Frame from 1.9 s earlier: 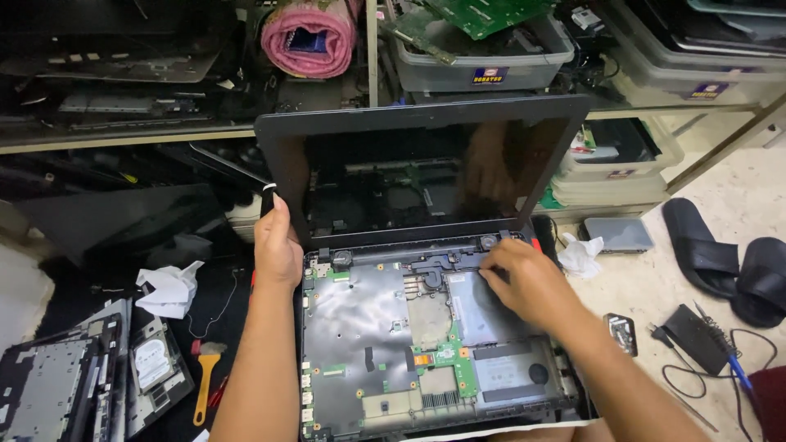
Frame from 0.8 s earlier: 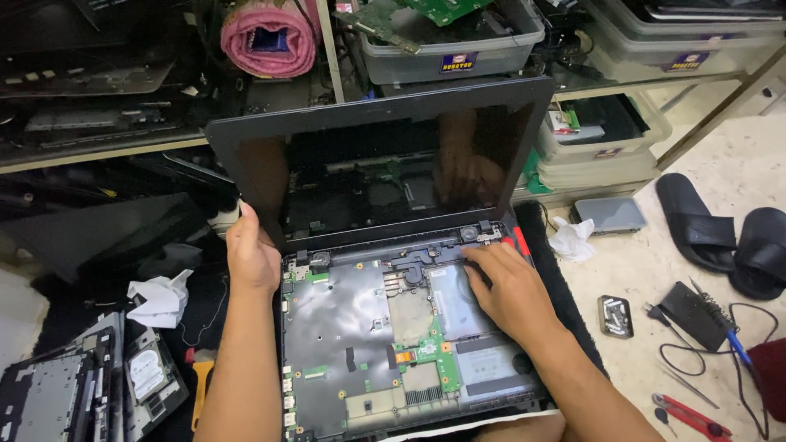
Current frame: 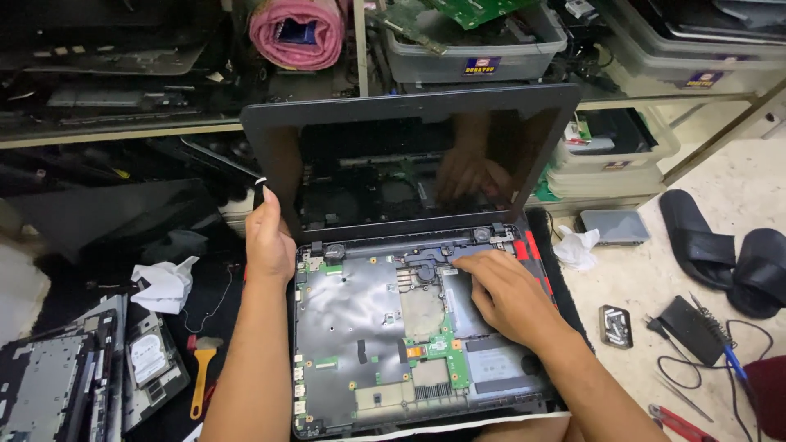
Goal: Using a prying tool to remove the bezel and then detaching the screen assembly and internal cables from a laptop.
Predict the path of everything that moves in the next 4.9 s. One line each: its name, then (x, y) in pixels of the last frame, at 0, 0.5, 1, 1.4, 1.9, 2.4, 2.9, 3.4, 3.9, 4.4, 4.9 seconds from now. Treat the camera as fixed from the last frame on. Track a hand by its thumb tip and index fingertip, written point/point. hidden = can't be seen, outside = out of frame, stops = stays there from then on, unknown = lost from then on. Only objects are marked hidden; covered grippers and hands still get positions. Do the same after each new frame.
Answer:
right hand: (480, 278)/(456, 264) (473, 278)/(449, 264) (457, 276)/(440, 260) (442, 278)/(433, 263) (439, 271)/(438, 271) (445, 265)/(443, 272) (442, 269)/(444, 269) (441, 281)/(441, 276) (435, 287)/(432, 271) (429, 284)/(425, 278) (438, 275)/(437, 269)

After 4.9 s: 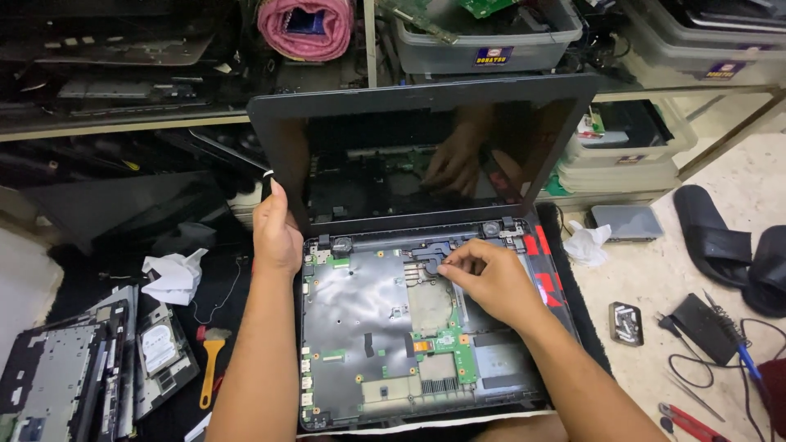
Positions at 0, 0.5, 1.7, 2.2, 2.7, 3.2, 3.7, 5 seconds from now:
right hand: (446, 271)/(446, 264) (447, 281)/(445, 276) (451, 267)/(444, 260) (535, 237)/(557, 193) (528, 225)/(530, 195) (519, 233)/(531, 203) (525, 231)/(531, 204) (554, 195)/(540, 194)

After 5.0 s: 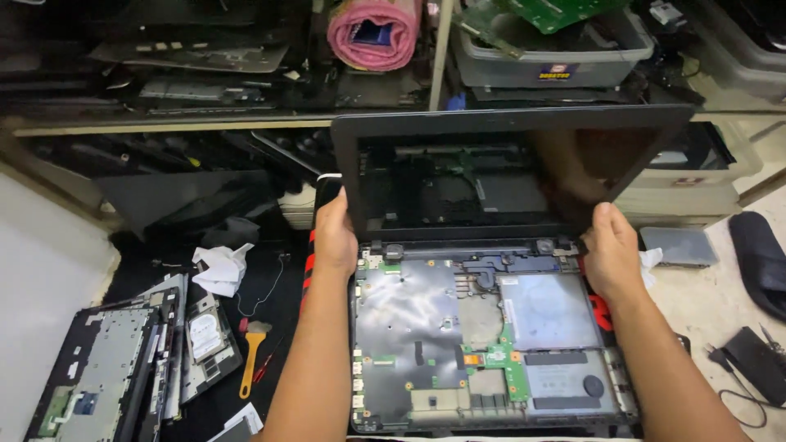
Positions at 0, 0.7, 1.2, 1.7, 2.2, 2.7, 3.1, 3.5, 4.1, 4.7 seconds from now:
open black laptop with exposed motherboard: (479, 262) (475, 259) (474, 256) (478, 255) (482, 258) (477, 258) (453, 250) (441, 256) (472, 261) (484, 261)
left hand: (345, 185)/(367, 190) (346, 185)/(348, 215) (349, 182)/(373, 190) (353, 186)/(372, 185) (347, 186)/(372, 176) (330, 189)/(345, 165) (313, 192)/(324, 164) (304, 198)/(305, 173) (329, 188)/(344, 178) (353, 208)/(365, 196)
right hand: (608, 214)/(592, 212) (606, 196)/(577, 173) (608, 195)/(575, 175) (614, 199)/(581, 182) (629, 199)/(583, 183) (640, 212)/(593, 200) (628, 324)/(604, 323) (600, 312)/(586, 323) (611, 212)/(586, 207) (620, 200)/(587, 178)

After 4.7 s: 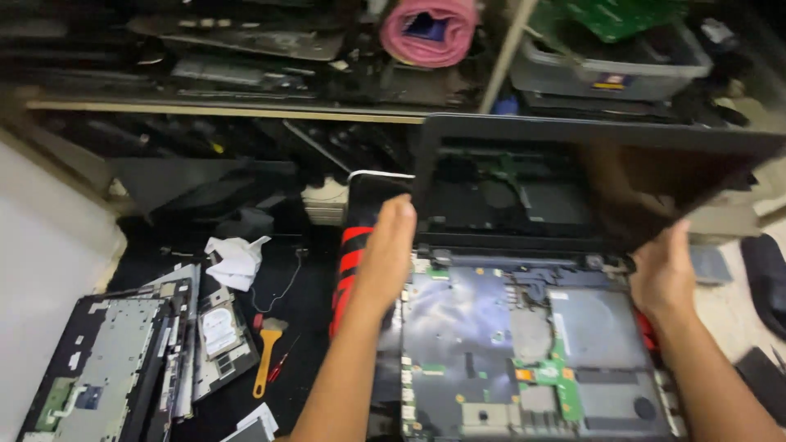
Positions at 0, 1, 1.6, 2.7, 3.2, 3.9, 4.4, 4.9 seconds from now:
open black laptop with exposed motherboard: (536, 273) (533, 255) (529, 260) (526, 267) (530, 270) (527, 264) stops
left hand: (405, 211)/(411, 198) (371, 189)/(376, 175) (405, 83)/(395, 86) (394, 65)/(393, 74) (377, 320)/(365, 324) (372, 126)/(369, 121) (399, 89)/(393, 94) (398, 74)/(393, 86)
right hand: (681, 219)/(639, 193) (671, 211)/(637, 191) (672, 211)/(638, 188) (676, 216)/(639, 192) (677, 218)/(636, 193) (672, 214)/(632, 190) stops

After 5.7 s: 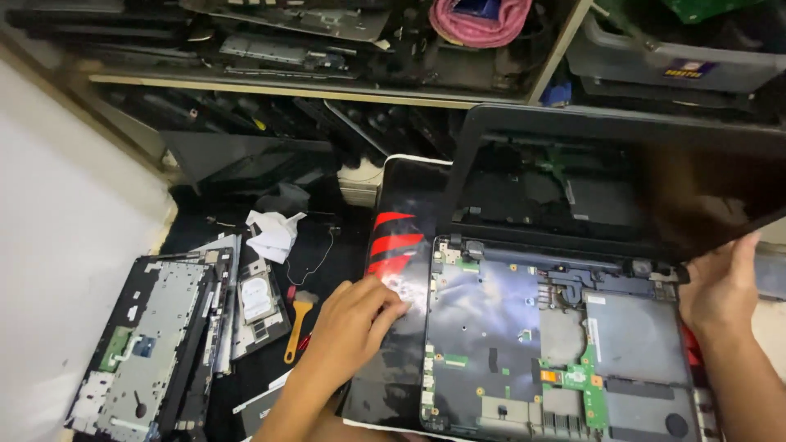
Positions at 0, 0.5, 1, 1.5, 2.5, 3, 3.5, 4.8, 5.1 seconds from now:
left hand: (405, 305)/(395, 311) (386, 283)/(394, 297) (422, 116)/(417, 110) (423, 69)/(436, 64) (408, 84)/(427, 87) (411, 81)/(429, 81) (414, 84)/(429, 89) (402, 289)/(407, 296) (399, 278)/(399, 304)
right hand: (753, 233)/(707, 199) (754, 234)/(708, 197) (742, 224)/(704, 188) (741, 225)/(703, 196) (738, 220)/(699, 193) (744, 222)/(694, 186) (745, 222)/(701, 195) stops

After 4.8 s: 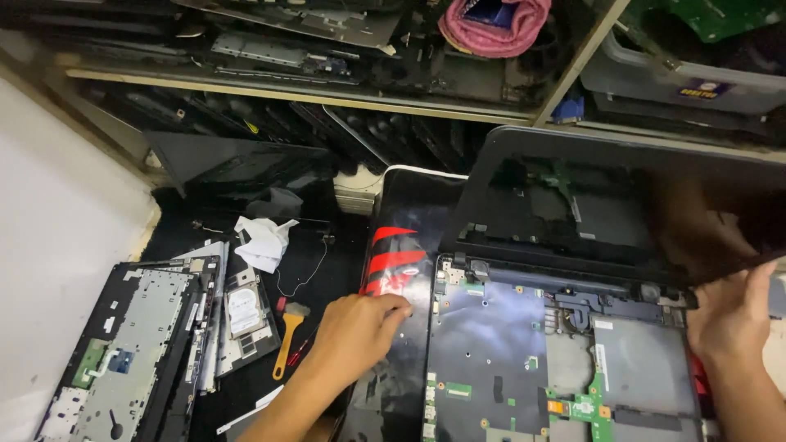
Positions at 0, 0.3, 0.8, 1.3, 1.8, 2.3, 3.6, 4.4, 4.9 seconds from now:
open black laptop with exposed motherboard: (572, 286) (573, 286) (574, 281) (575, 273) (576, 274) (575, 276) (560, 270) (551, 253) (548, 248)
left hand: (404, 310)/(408, 316) (402, 299)/(400, 327) (415, 159)/(411, 152) (439, 78)/(438, 86) (442, 77)/(432, 93) (428, 64)/(429, 78) (446, 229)/(457, 203) stops
right hand: (775, 260)/(718, 219) (773, 259)/(717, 215) (769, 258)/(720, 220) (766, 252)/(716, 214) (765, 253)/(716, 217) (766, 253)/(712, 218) (507, 320)/(497, 308) (439, 77)/(440, 79) (442, 74)/(439, 80)

